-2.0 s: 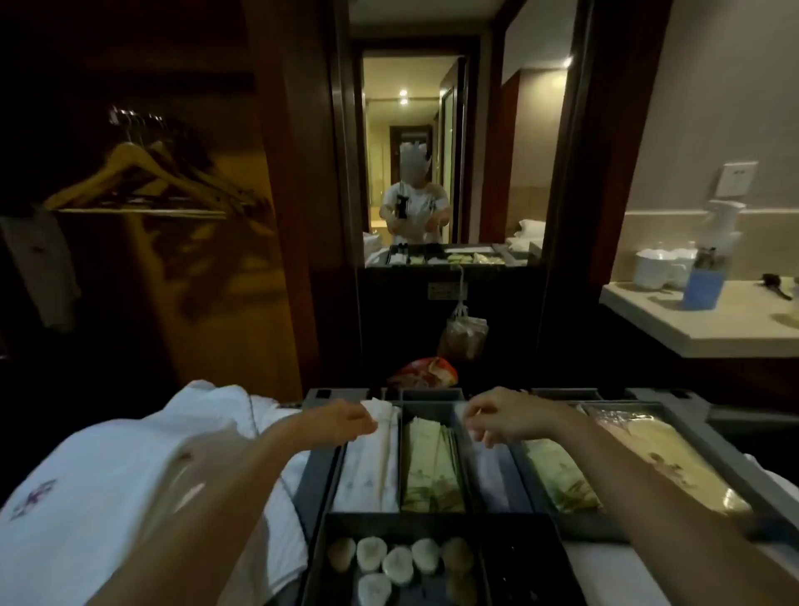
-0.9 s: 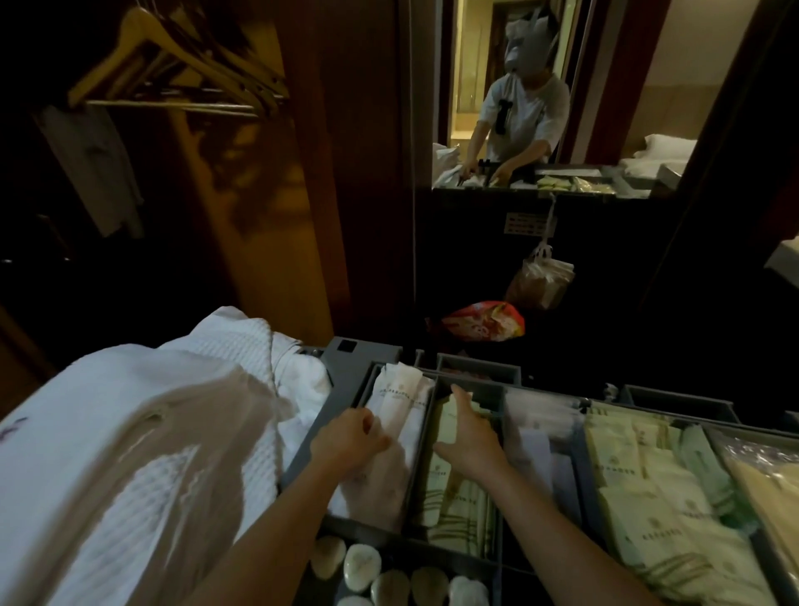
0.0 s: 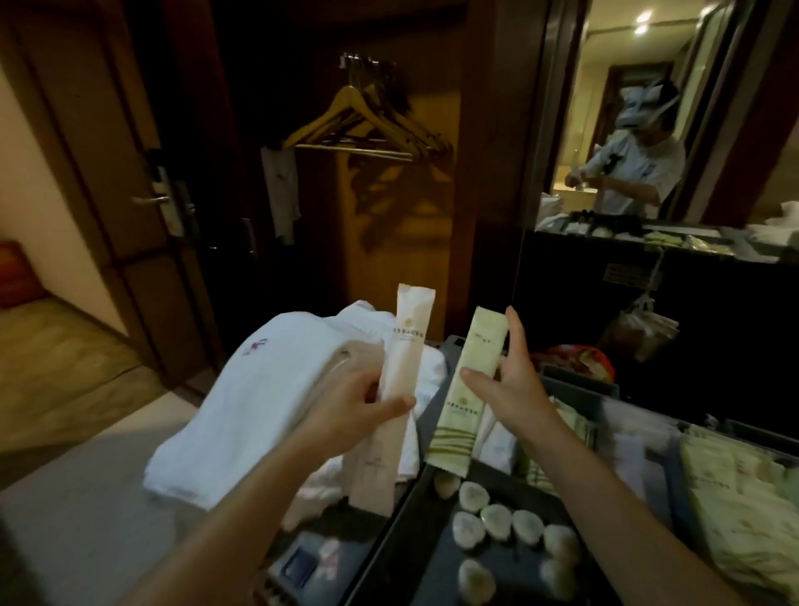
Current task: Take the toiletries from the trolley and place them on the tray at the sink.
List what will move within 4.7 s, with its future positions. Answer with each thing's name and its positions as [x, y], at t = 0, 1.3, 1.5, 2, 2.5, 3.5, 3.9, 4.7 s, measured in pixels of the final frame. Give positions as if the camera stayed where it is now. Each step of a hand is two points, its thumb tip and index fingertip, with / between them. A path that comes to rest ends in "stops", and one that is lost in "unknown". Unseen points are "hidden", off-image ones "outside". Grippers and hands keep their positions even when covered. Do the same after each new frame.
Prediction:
pale green comb packet: [468, 391] outside hidden hidden hidden hidden hidden hidden

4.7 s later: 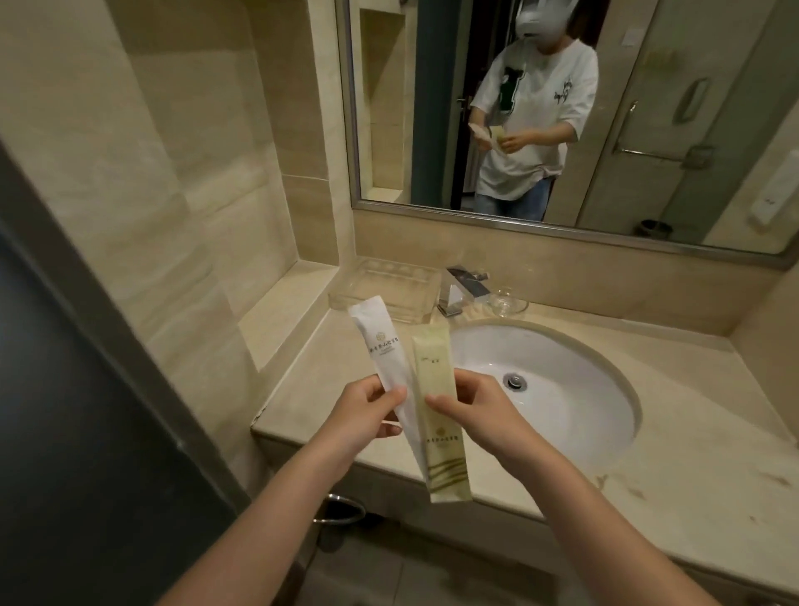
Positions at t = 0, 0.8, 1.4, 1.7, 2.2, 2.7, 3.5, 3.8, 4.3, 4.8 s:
long white dental kit packet: [399, 385] [423, 292] [434, 285] [428, 291] [416, 306] [403, 311] [384, 315] [372, 313] [365, 330] [368, 337]
pale green comb packet: [439, 412] [442, 313] [452, 305] [448, 310] [436, 327] [427, 331] [426, 303] [424, 311] [409, 333] [410, 331]
clear acrylic drawer tray: [385, 297] [385, 297] [385, 296] [378, 313] [372, 327] stops
left hand: [403, 385]/[415, 384] [394, 311]/[397, 312] [385, 299]/[388, 298] [375, 315]/[379, 325] [369, 338]/[374, 334] [371, 324]/[377, 331] [359, 294]/[360, 293] [347, 297]/[347, 300] [343, 315]/[327, 309] [350, 321]/[337, 308]
right hand: [426, 392]/[413, 382] [433, 295]/[433, 289] [444, 288]/[442, 283] [439, 294]/[436, 288] [428, 312]/[424, 306] [417, 314]/[413, 309] [417, 302]/[408, 301] [404, 316]/[409, 319] [397, 334]/[400, 335] [400, 327]/[406, 329]

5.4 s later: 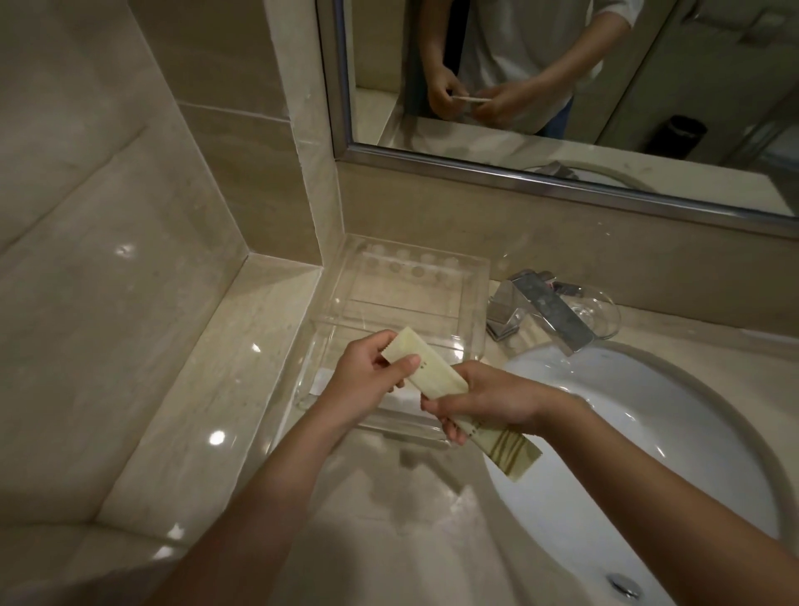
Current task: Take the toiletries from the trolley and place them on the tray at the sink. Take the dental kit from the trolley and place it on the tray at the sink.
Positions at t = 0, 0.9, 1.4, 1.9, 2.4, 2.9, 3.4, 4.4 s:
pale green comb packet: [459, 401] [401, 370] [409, 375] [405, 375] [405, 375] [405, 375] hidden hidden
left hand: [418, 358]/[419, 355] [365, 351]/[347, 349] [375, 367]/[366, 356] [354, 460]/[352, 459] [328, 603]/[324, 591] outside unknown
right hand: [424, 410]/[427, 413] [456, 416]/[450, 388] [457, 388]/[454, 371] [436, 434]/[434, 423] [396, 529]/[388, 515] outside unknown

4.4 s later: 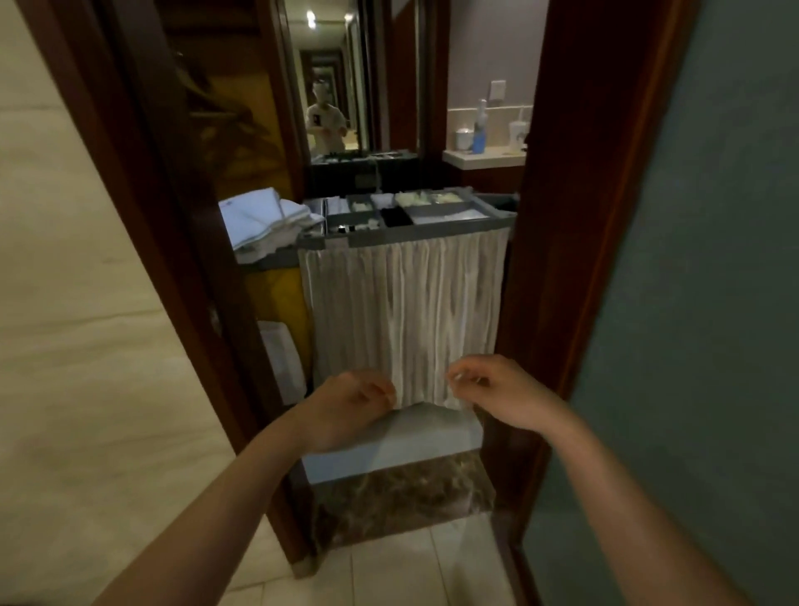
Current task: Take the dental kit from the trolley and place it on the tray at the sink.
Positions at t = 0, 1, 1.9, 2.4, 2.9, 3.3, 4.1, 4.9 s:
translucent razor packet: hidden [383, 204] [383, 204] [383, 204] [381, 206] [381, 206] [349, 197] [347, 197]
left hand: [390, 396]/[395, 401] [362, 215]/[366, 218] [377, 196]/[380, 195] [363, 188]/[365, 189] [367, 196]/[367, 199] [367, 198]/[367, 199] [352, 196]/[351, 200] [350, 198]/[350, 199]
right hand: [451, 383]/[440, 385] [401, 227]/[397, 227] [408, 193]/[404, 193] [393, 189]/[390, 191] [380, 204]/[385, 201] [382, 203]/[385, 196] [379, 197]/[379, 192] [377, 194]/[381, 194]

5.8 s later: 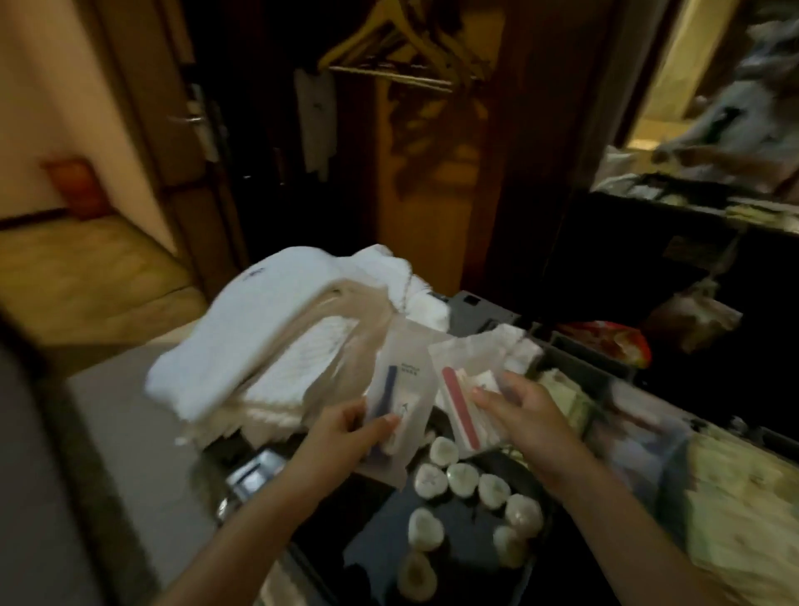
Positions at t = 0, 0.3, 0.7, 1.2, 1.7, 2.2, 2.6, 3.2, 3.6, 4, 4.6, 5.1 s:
translucent razor packet: [399, 400] [227, 503] outside hidden hidden hidden hidden hidden hidden hidden hidden hidden
translucent packet with red nail file: [471, 394] [288, 494] outside hidden hidden hidden hidden hidden hidden hidden hidden hidden
left hand: [392, 416]/[391, 429] [213, 537]/[223, 545] outside unknown
right hand: [469, 382]/[479, 379] [290, 460]/[282, 453] outside unknown

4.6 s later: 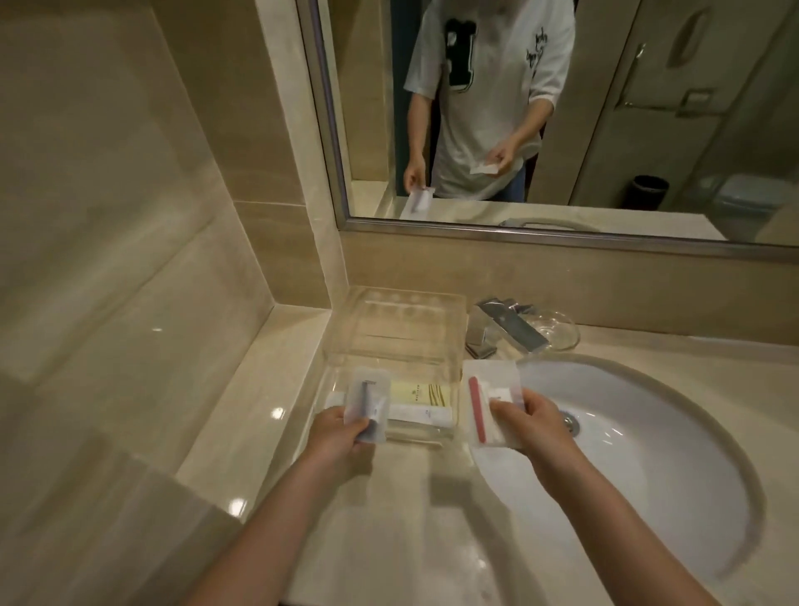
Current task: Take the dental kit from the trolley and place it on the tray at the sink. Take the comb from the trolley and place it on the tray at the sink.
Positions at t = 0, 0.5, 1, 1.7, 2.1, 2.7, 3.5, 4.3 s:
translucent razor packet: [367, 406] [346, 387] [348, 385] [348, 375] [348, 375] [348, 375] [348, 375] hidden
translucent packet with red nail file: [493, 402] [460, 376] [437, 380] [378, 382] [383, 363] [378, 365] [420, 408] hidden
left hand: [366, 421]/[361, 421] [346, 393]/[334, 389] [345, 392]/[347, 367] [370, 390]/[361, 391] [373, 381]/[372, 367] [370, 387]/[365, 370] [438, 507]/[421, 485] unknown
right hand: [494, 402]/[485, 395] [460, 389]/[456, 379] [444, 407]/[438, 396] [401, 406]/[401, 393] [399, 398]/[397, 402] [392, 401]/[390, 383] [458, 475]/[439, 471] unknown

